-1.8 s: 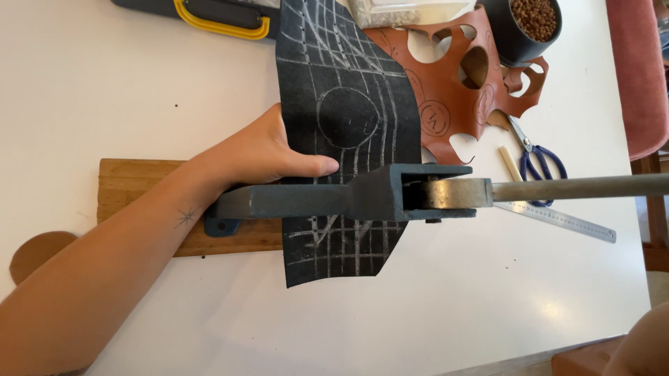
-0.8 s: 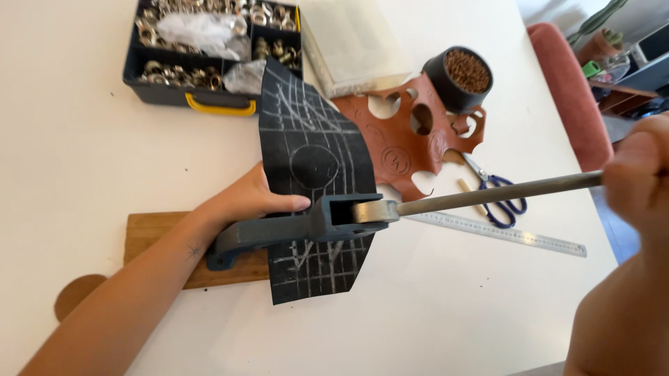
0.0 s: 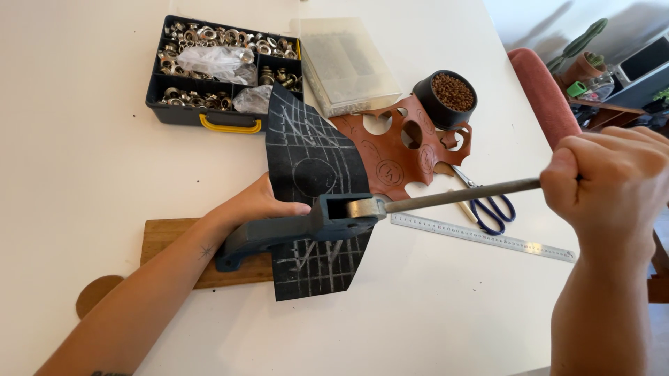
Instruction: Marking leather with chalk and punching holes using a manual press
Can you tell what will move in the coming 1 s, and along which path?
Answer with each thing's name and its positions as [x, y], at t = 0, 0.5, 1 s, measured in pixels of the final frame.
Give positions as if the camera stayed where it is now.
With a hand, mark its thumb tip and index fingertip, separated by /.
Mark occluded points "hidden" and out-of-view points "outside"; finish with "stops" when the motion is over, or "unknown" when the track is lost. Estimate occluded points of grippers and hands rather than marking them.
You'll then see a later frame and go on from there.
manual press with metal lever: [470, 193] [482, 191] [490, 195]
right hand: [579, 163]/[586, 188] [589, 144]/[592, 169] [604, 137]/[602, 163]

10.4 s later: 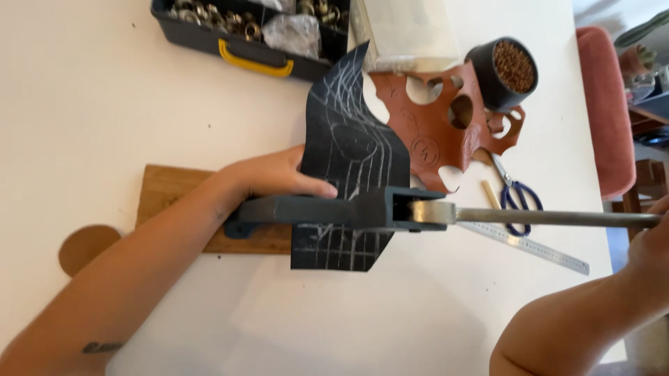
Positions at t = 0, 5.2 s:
left hand: [332, 198]/[342, 158] [336, 190]/[337, 172]

